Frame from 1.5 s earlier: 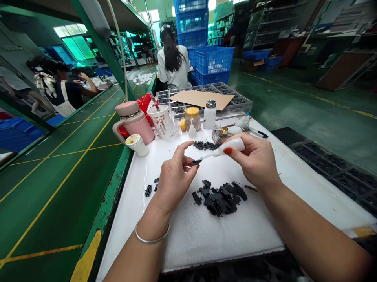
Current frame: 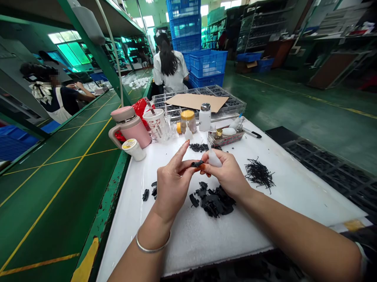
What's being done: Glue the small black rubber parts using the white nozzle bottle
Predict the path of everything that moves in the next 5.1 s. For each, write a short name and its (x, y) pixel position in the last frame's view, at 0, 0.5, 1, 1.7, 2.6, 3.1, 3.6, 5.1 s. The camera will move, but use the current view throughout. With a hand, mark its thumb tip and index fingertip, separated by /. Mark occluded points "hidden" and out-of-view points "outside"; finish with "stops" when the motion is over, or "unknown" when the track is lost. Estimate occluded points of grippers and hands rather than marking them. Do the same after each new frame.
white nozzle glue bottle: (214, 158) (215, 158) (214, 150) (224, 151) (224, 152) (218, 154) (208, 160) (240, 142)
curved black rubber part: (197, 164) (197, 163) (190, 161) (188, 163) (188, 163) (192, 164) (198, 170) (221, 146)
left hand: (198, 166)/(187, 141) (200, 166)/(187, 141) (194, 166)/(188, 163) (191, 165)/(186, 165) (192, 166)/(186, 166) (196, 168)/(190, 165) (203, 174)/(195, 171) (186, 160)/(182, 149)
right hand: (198, 164)/(203, 163) (198, 163)/(203, 163) (212, 150)/(206, 139) (215, 156)/(218, 149) (215, 156)/(218, 151) (205, 162)/(210, 152) (199, 163)/(199, 168) (223, 143)/(226, 148)

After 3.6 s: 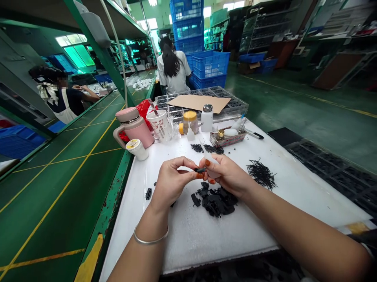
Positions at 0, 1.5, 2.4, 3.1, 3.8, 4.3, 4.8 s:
white nozzle glue bottle: (210, 160) (241, 143) (291, 123) (247, 146) (225, 167) (223, 171) (222, 171)
curved black rubber part: (200, 170) (223, 146) (263, 122) (224, 154) (205, 176) stops
left hand: (205, 173)/(198, 170) (188, 160)/(185, 150) (233, 152)/(231, 156) (207, 159)/(204, 156) (195, 172)/(194, 168) (196, 173)/(193, 172) (199, 173)/(194, 174)
right hand: (202, 163)/(201, 168) (225, 143)/(228, 149) (268, 118)/(268, 125) (225, 150)/(229, 156) (206, 173)/(212, 179) (204, 176)/(212, 182) (203, 175)/(212, 183)

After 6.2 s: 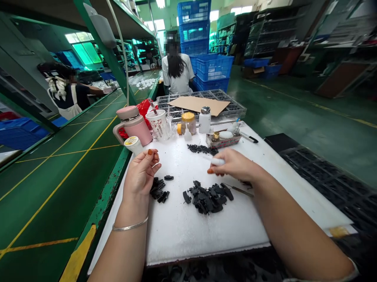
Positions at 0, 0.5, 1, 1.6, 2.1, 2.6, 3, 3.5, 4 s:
white nozzle glue bottle: (217, 162) (230, 152) (236, 164) (242, 149) (275, 134) (235, 152) (225, 165) (223, 168) (221, 163)
thin black pin: hidden hidden hidden hidden hidden (215, 160) (202, 170) (200, 171) (200, 166)
left hand: (154, 150)/(156, 151) (154, 151)/(155, 152) (166, 155)/(166, 156) (202, 159)/(201, 161) (215, 159)/(219, 163) (205, 164)/(199, 163) (198, 171)/(195, 169) (200, 172)/(196, 172) (186, 171)/(189, 172)
right hand: (209, 170)/(214, 171) (226, 158)/(223, 155) (236, 176)/(236, 172) (238, 157)/(233, 154) (254, 133)/(255, 136) (218, 155)/(219, 158) (205, 167)/(206, 170) (203, 169)/(205, 172) (203, 163)/(207, 168)

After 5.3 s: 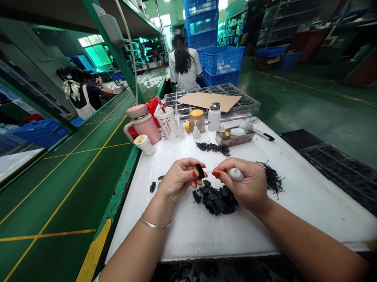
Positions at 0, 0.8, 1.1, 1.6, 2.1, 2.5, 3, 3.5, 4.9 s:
white nozzle glue bottle: (235, 174) (220, 183) (222, 184) (223, 179) (229, 165) (226, 166) (225, 165) (225, 162) (248, 153)
curved black rubber part: (200, 171) (202, 170) (202, 171) (203, 169) (205, 166) (206, 167) (207, 165) (208, 163) (197, 159)
left hand: (203, 172)/(204, 167) (208, 176)/(207, 171) (208, 177)/(207, 171) (208, 175)/(207, 167) (207, 171)/(206, 162) (208, 172)/(206, 168) (206, 169)/(201, 153) (207, 169)/(206, 160) (199, 164)/(197, 159)
right hand: (214, 173)/(215, 174) (212, 177)/(210, 181) (213, 178)/(211, 182) (215, 175)/(212, 179) (209, 169)/(213, 172) (207, 170)/(213, 174) (210, 168)/(210, 170) (209, 167)/(213, 173) (235, 155)/(241, 148)

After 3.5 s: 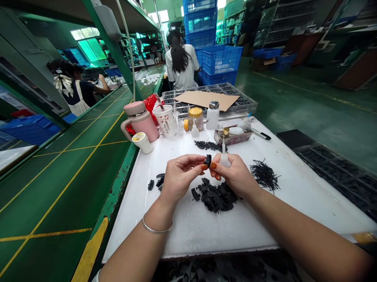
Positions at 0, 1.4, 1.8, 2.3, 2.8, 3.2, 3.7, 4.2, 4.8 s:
white nozzle glue bottle: (224, 160) (248, 151) (240, 155) (238, 156) (238, 156) (239, 157) (238, 158) (243, 153) (222, 167)
curved black rubber part: (208, 161) (197, 156) (199, 159) (200, 162) (200, 162) (200, 162) (200, 162) (201, 161) (208, 167)
left hand: (207, 166)/(206, 157) (199, 161)/(196, 157) (199, 165)/(193, 148) (201, 167)/(196, 149) (200, 167)/(196, 149) (199, 167)/(196, 150) (199, 168)/(196, 150) (200, 167)/(196, 150) (203, 168)/(200, 142)
right hand: (209, 165)/(213, 171) (235, 152)/(241, 146) (231, 156)/(232, 151) (229, 158)/(231, 154) (229, 158)/(231, 153) (229, 159)/(231, 154) (228, 160)/(231, 155) (236, 153)/(237, 149) (213, 157)/(212, 162)

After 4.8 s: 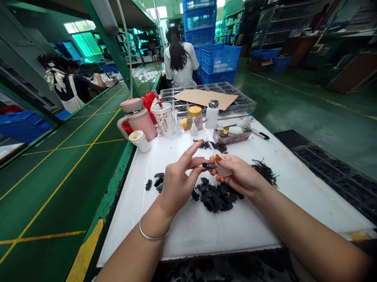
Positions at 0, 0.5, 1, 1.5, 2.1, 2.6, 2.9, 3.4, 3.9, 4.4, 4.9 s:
white nozzle glue bottle: (223, 167) (218, 163) (224, 159) (226, 157) (227, 159) (224, 160) (231, 159) (236, 158) (230, 163) (228, 170) (227, 170)
curved black rubber part: (209, 167) (206, 170) (208, 165) (208, 161) (210, 164) (208, 164) (213, 161) (216, 162) (211, 168) (208, 176) (209, 177)
left hand: (203, 167)/(201, 141) (202, 168)/(205, 146) (210, 169)/(206, 150) (212, 168)/(208, 163) (214, 171)/(214, 164) (209, 170)/(212, 164) (200, 163)/(202, 155) (186, 166)/(191, 167) (198, 167)/(196, 166) (205, 167)/(202, 164) (206, 168)/(204, 166)
right hand: (213, 157)/(212, 161) (209, 172)/(209, 165) (210, 163)/(212, 164) (212, 160)/(211, 157) (209, 162)/(212, 165) (207, 162)/(214, 167) (213, 159)/(218, 168) (218, 160)/(222, 167) (211, 166)/(218, 175) (209, 175)/(217, 184) (209, 174)/(217, 184)

